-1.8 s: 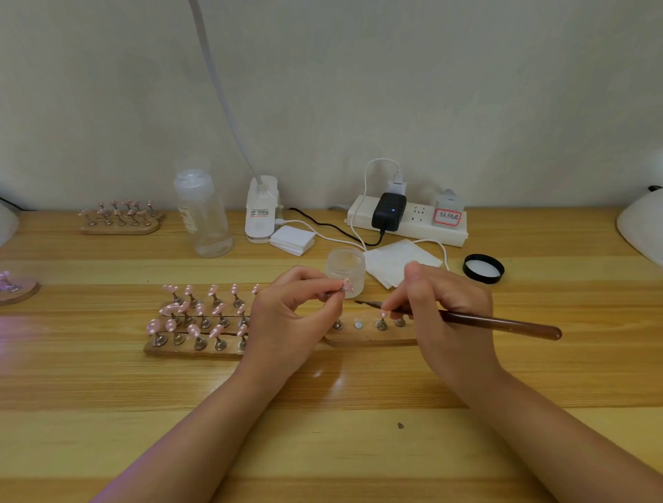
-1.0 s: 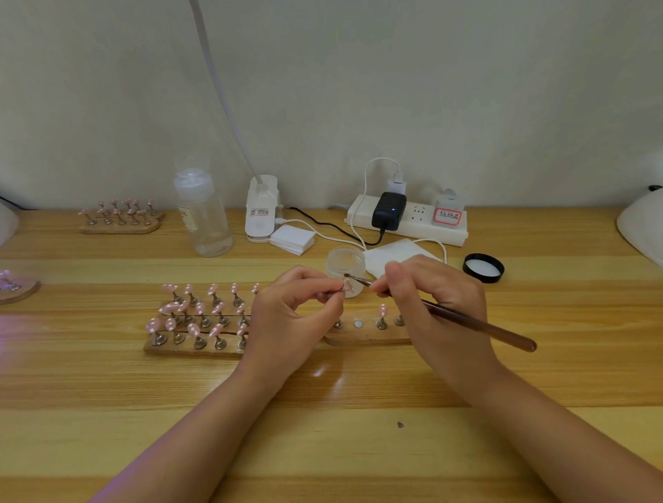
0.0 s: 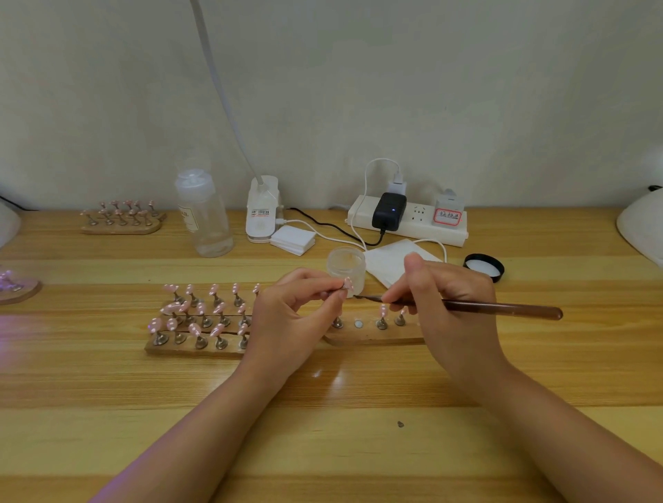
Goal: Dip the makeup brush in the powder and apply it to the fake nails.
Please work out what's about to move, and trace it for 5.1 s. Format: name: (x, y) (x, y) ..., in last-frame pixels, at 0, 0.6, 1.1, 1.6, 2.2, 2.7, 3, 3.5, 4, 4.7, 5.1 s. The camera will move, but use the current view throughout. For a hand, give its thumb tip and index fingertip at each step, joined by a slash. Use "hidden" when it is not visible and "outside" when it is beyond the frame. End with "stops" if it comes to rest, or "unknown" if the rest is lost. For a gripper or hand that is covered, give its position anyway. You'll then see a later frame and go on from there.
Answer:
brown-handled nail brush: (460, 305) (462, 302) (453, 309) (449, 311) (456, 314) (439, 318) (453, 326) (440, 328) (436, 322) (434, 323) (446, 321)
right hand: (411, 254)/(380, 294) (415, 255)/(384, 292) (405, 258)/(375, 297) (398, 260)/(374, 296) (413, 259)/(382, 289) (395, 264)/(370, 291) (401, 266)/(375, 301) (390, 270)/(370, 302) (386, 267)/(372, 298) (385, 267)/(373, 301) (396, 264)/(374, 293)

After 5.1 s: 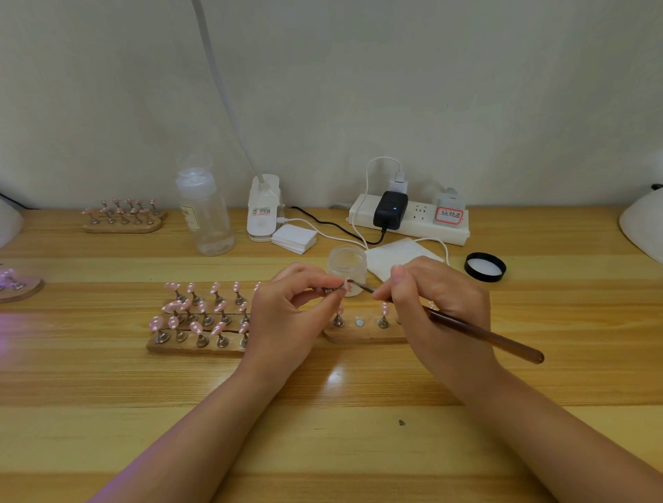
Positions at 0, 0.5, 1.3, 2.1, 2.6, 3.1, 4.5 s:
brown-handled nail brush: (448, 319) (451, 321) (456, 306) (438, 313) (441, 310) (483, 301) (410, 325)
pink fake nail on metal stand: (345, 286) (346, 285) (346, 283) (343, 280) (345, 280) (343, 278) (360, 312)
left hand: (346, 292)/(351, 280) (350, 289)/(351, 278) (347, 291)/(351, 276) (343, 287)/(349, 263) (345, 287)/(354, 267) (346, 285)/(352, 269) (379, 339)/(364, 275)
right hand: (398, 262)/(375, 292) (401, 265)/(374, 302) (414, 250)/(383, 282) (395, 262)/(368, 289) (399, 255)/(369, 282) (456, 234)/(399, 259) (355, 314)/(360, 297)

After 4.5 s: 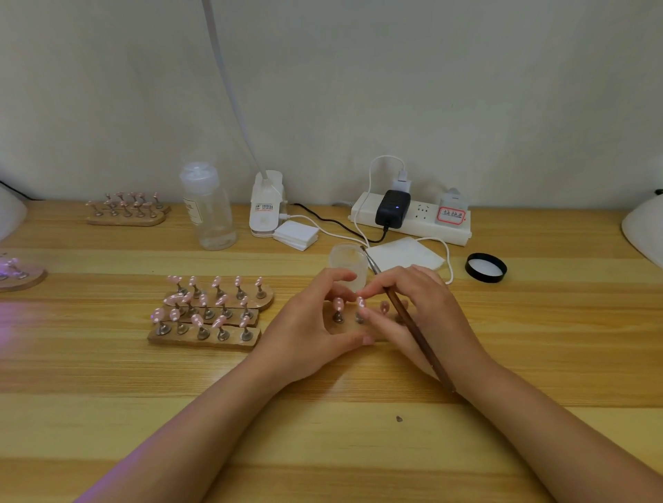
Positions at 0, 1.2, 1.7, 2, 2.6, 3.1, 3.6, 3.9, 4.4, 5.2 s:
brown-handled nail brush: (409, 323) (422, 312) (426, 296) (419, 205) (380, 217) (424, 211) (456, 234) (450, 292) (436, 298) (445, 300)
pink fake nail on metal stand: (384, 308) (378, 299) (352, 282) (335, 272) (334, 271) (337, 272) (338, 273) (343, 277) stops
left hand: (378, 336)/(364, 272) (375, 325)/(371, 275) (356, 291)/(363, 275) (344, 279)/(347, 268) (348, 279)/(352, 267) (348, 279)/(353, 266) (347, 283)/(352, 269) stops
right hand: (355, 310)/(361, 294) (368, 297)/(378, 283) (372, 259)/(361, 248) (369, 195)/(363, 222) (342, 216)/(363, 234) (389, 200)/(397, 220) (411, 200)/(391, 225) (387, 242)/(376, 272) (390, 250)/(365, 275) (402, 248)/(372, 274)

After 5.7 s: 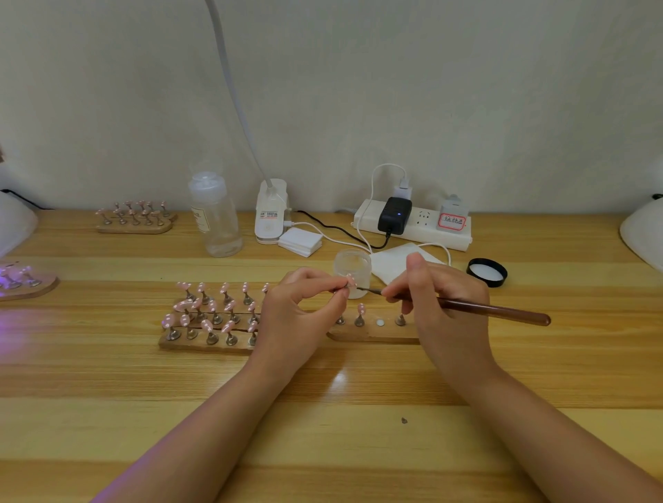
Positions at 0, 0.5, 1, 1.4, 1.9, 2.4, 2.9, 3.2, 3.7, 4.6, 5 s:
brown-handled nail brush: (454, 304) (453, 302) (436, 301) (439, 298) (455, 301) (444, 304) (453, 304) (440, 311) (440, 310) (443, 310) (447, 305)
right hand: (408, 255)/(380, 286) (410, 256)/(382, 292) (389, 255)/(367, 283) (397, 253)/(372, 279) (413, 254)/(382, 293) (399, 257)/(373, 291) (413, 254)/(384, 284) (394, 262)/(370, 288) (402, 260)/(372, 287) (402, 262)/(373, 295) (413, 254)/(379, 285)

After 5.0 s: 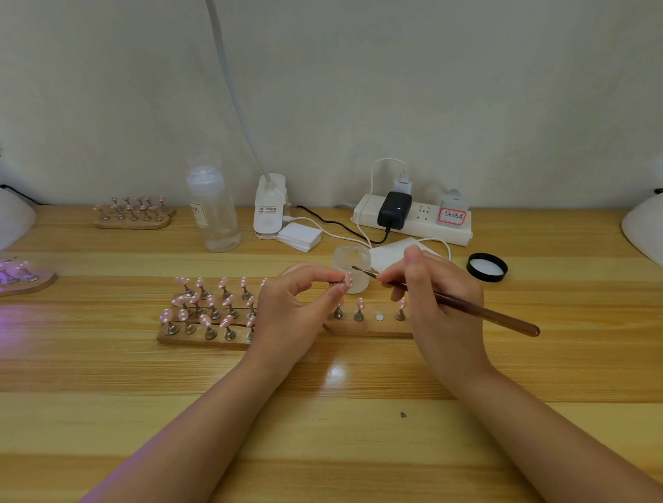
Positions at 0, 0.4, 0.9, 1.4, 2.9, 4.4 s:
brown-handled nail brush: (446, 299) (449, 305) (440, 306) (438, 301) (432, 300) (446, 304)
right hand: (412, 247)/(377, 279) (407, 255)/(374, 292) (393, 256)/(368, 288) (402, 250)/(369, 279) (393, 251)/(364, 275) (404, 255)/(376, 295)

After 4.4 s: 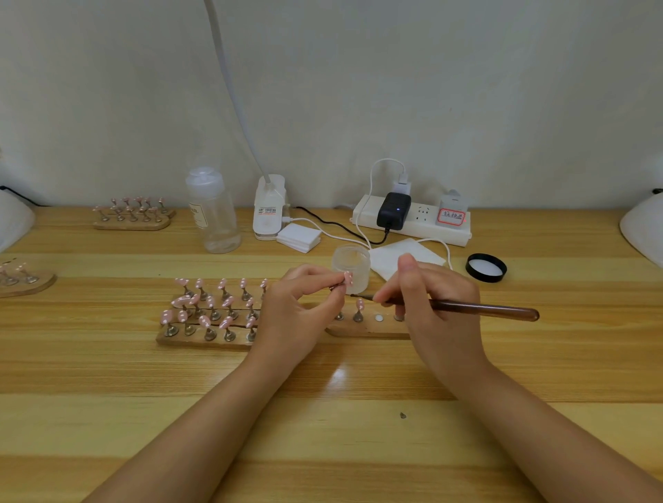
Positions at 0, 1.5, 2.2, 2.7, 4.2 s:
brown-handled nail brush: (445, 305) (405, 301) (429, 292) (428, 308) (444, 307)
pink fake nail on metal stand: (347, 279) (354, 284) (375, 277) (382, 306) (379, 311)
left hand: (344, 288)/(354, 269) (355, 296)/(358, 264) (364, 302)/(361, 262) (373, 325)/(363, 272) (362, 314)/(365, 281)
right hand: (403, 255)/(375, 296) (345, 297)/(354, 264) (368, 274)/(389, 248) (374, 304)/(384, 281) (398, 301)/(406, 289)

